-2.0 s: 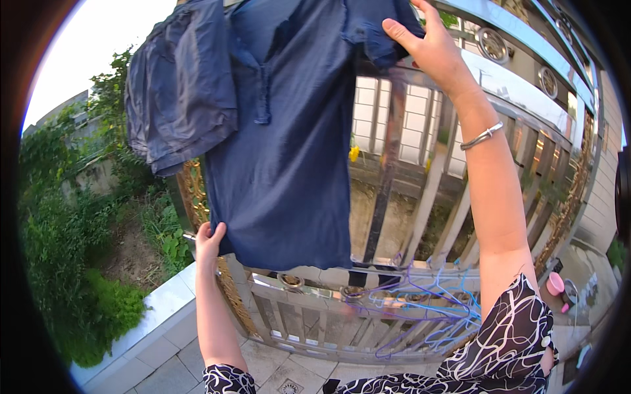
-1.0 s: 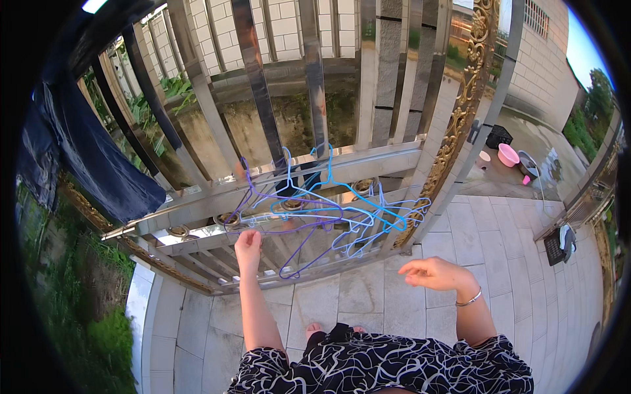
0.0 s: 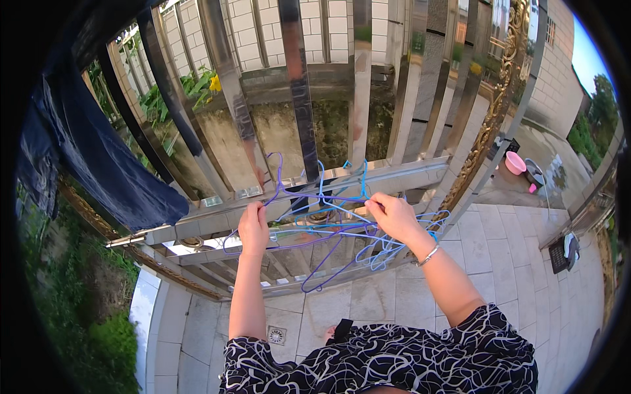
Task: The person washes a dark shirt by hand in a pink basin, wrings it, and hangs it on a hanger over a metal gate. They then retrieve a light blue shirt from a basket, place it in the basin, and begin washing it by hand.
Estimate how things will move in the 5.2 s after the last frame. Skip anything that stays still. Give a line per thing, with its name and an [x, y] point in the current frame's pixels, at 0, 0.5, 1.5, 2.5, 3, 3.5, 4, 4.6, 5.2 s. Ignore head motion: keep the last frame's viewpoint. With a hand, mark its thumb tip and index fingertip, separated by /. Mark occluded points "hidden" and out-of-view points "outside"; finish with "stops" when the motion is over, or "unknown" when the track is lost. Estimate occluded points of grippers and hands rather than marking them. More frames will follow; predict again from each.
purple wire hanger: [291, 222] [340, 254] [341, 290] [350, 298] [356, 299] [347, 322] [345, 320] [359, 314] [350, 327]
light blue wire hanger: [325, 212] [325, 212] [345, 236] [351, 289] [348, 293] [340, 318] [338, 319] [353, 313] hidden
bright blue wire hanger: [360, 212] [360, 212] [360, 212] [384, 195] [378, 274] [358, 321] [356, 322] [362, 312] [340, 322]
pair of pale blue wire hangers: [396, 241] [396, 241] [396, 241] [396, 241] [396, 241] [397, 237] [407, 236] [428, 255] [352, 322]
left hand: [264, 208]/[261, 207] [307, 237]/[307, 237] [300, 249]/[306, 245] [308, 244]/[316, 242] [348, 265]/[350, 250] [337, 291]/[344, 298] [334, 299]/[342, 306] [351, 291]/[354, 287] [332, 299]/[334, 297]
right hand: [369, 204]/[374, 206] [400, 248]/[399, 248] [388, 234]/[393, 232] [416, 192]/[419, 195] [400, 280]/[401, 276] [410, 224]/[415, 215] [407, 214]/[409, 218] [414, 251]/[417, 250] [344, 317]/[342, 318]

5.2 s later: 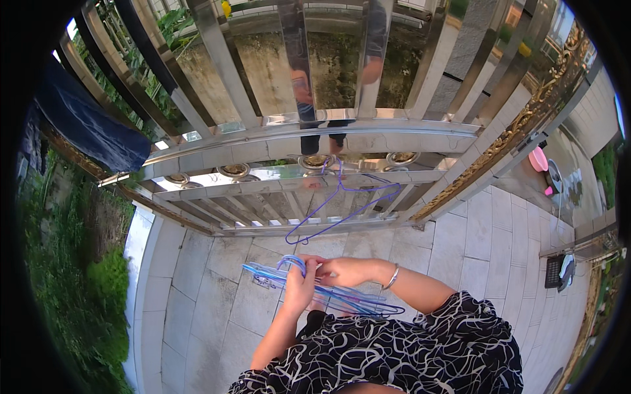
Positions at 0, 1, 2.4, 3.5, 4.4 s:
purple wire hanger: [325, 297] [302, 268] [493, 360] [560, 342] [589, 310]
bright blue wire hanger: [315, 289] [292, 266] [502, 352] [565, 338] [592, 306]
pair of pale blue wire hangers: [330, 291] [286, 258] [511, 356] [570, 338] [595, 306]
purple wire hanger: [340, 202] [366, 234] [496, 356] [561, 342] [590, 310]
left hand: [313, 261]/[316, 259] [298, 248]/[304, 248] [500, 378]/[500, 375] [560, 339]/[566, 333] [590, 301]/[590, 298]
right hand: [322, 283]/[321, 283] [359, 213]/[369, 224] [478, 372]/[478, 367] [562, 341]/[560, 342] [592, 308]/[590, 309]

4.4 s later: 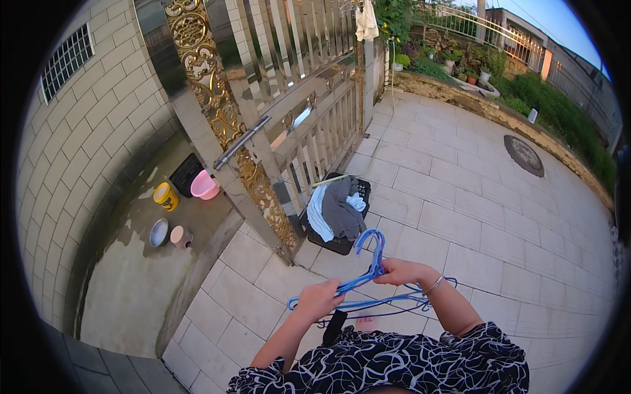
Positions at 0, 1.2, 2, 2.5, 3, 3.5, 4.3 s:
purple wire hanger: [373, 294] [315, 128] [316, 115] [293, 105] [294, 118] [295, 114] [277, 87]
bright blue wire hanger: [363, 288] [308, 122] [308, 111] [286, 101] [287, 115] stops
pair of pale blue wire hangers: [363, 291] [309, 129] [308, 119] [286, 109] [289, 122] [289, 123] [289, 114]
purple wire hanger: [370, 300] [316, 129] [318, 116] [298, 109] [300, 120] [296, 120] [296, 114]
left hand: [344, 294]/[336, 287] [299, 128]/[293, 130] [304, 110]/[308, 116] [272, 100]/[282, 101] [281, 125]/[287, 127] [273, 145]/[277, 148] [256, 169]/[259, 169]
right hand: [374, 281]/[377, 280] [311, 114]/[312, 114] [307, 102]/[306, 99] [285, 91]/[288, 92] [285, 106]/[287, 104] [288, 98]/[288, 96] [275, 68]/[281, 74]

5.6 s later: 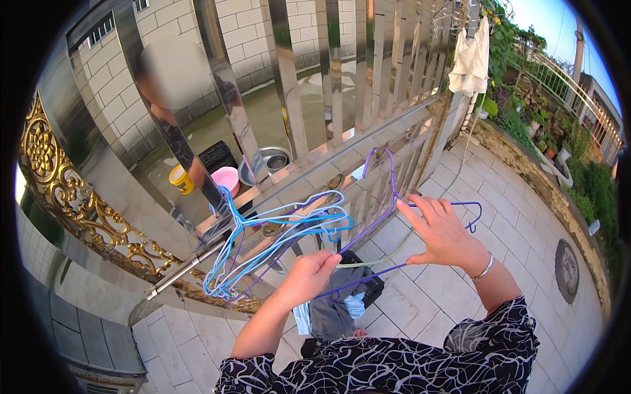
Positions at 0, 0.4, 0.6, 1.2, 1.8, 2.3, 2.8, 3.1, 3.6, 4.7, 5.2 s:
purple wire hanger: [394, 236] [424, 209] [421, 185] [399, 152] [385, 167] [375, 171] stops
light blue wire hanger: hidden hidden hidden hidden hidden hidden [261, 234] [252, 217] [248, 186] [380, 129] [377, 158]
left hand: [338, 257]/[328, 273] [368, 233]/[363, 254] [372, 206]/[371, 211] [316, 229]/[312, 215] [256, 268]/[254, 262] [229, 258]/[221, 250] [227, 247]/[221, 249] [222, 237]/[220, 241] [199, 246]/[200, 241] [244, 264]/[251, 264] [238, 286]/[244, 284]
right hand: [413, 268]/[403, 205] [440, 224]/[431, 186] [439, 196]/[428, 155] [416, 156]/[400, 126] [408, 164]/[386, 140] [368, 184]/[367, 172] [308, 216]/[313, 211] [303, 203]/[303, 190] [304, 163]/[301, 156] [435, 144]/[432, 138] [427, 150]/[422, 142]

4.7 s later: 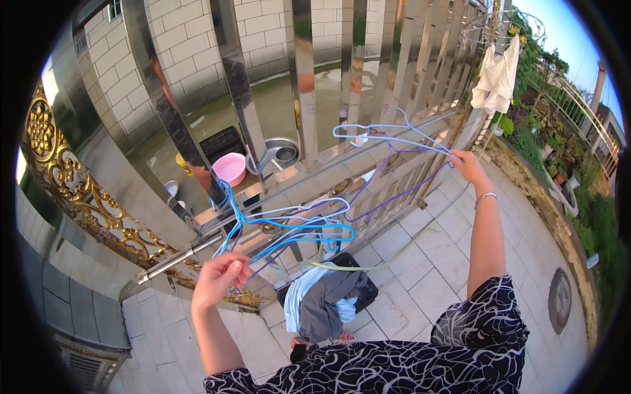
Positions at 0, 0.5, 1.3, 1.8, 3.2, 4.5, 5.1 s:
light blue wire hanger: [399, 136] [392, 166] [393, 164] [393, 164] hidden hidden hidden
bundle of grey and light blue clothes: [323, 300] [323, 300] [323, 300] [323, 300] [326, 306] [186, 348] [151, 293]
left hand: [240, 261]/[248, 261] [232, 280]/[238, 279] [274, 310]/[274, 307] [279, 337]/[277, 335] [292, 383]/[291, 384] outside [171, 377]/[174, 378]
right hand: [453, 159]/[451, 153] [444, 164]/[440, 155] [454, 182]/[457, 169] [421, 264]/[423, 255] [332, 307]/[328, 300] [177, 322]/[176, 322] [147, 270]/[148, 271]

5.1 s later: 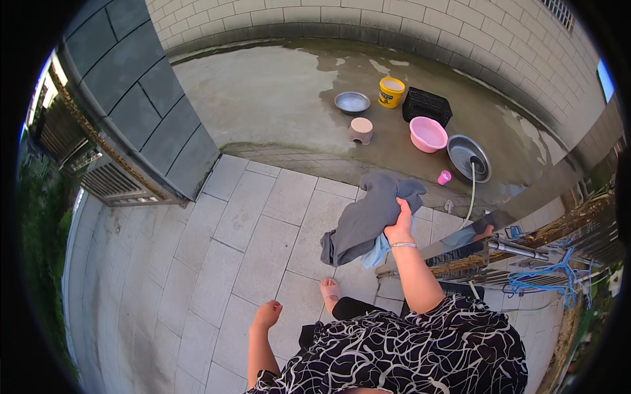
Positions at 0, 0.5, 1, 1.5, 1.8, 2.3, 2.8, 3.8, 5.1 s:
bundle of grey and light blue clothes: [375, 219] [389, 152] [417, 121] [429, 100] [433, 92] [443, 90] [449, 85] [451, 81] [428, 123]
left hand: [281, 307]/[279, 306] [265, 216]/[262, 217] [312, 130]/[311, 132] [313, 116]/[311, 119] [332, 92]/[330, 94] [357, 88]/[355, 90] [371, 85]/[368, 87] [399, 82]/[397, 83] [404, 127]/[402, 128]
right hand: [399, 195]/[390, 192] [426, 144]/[421, 140] [451, 122]/[449, 119] [457, 106]/[456, 105] [458, 103]/[458, 104] [462, 104]/[461, 105] [464, 102]/[463, 104] [461, 96]/[460, 99] [428, 133]/[427, 143]

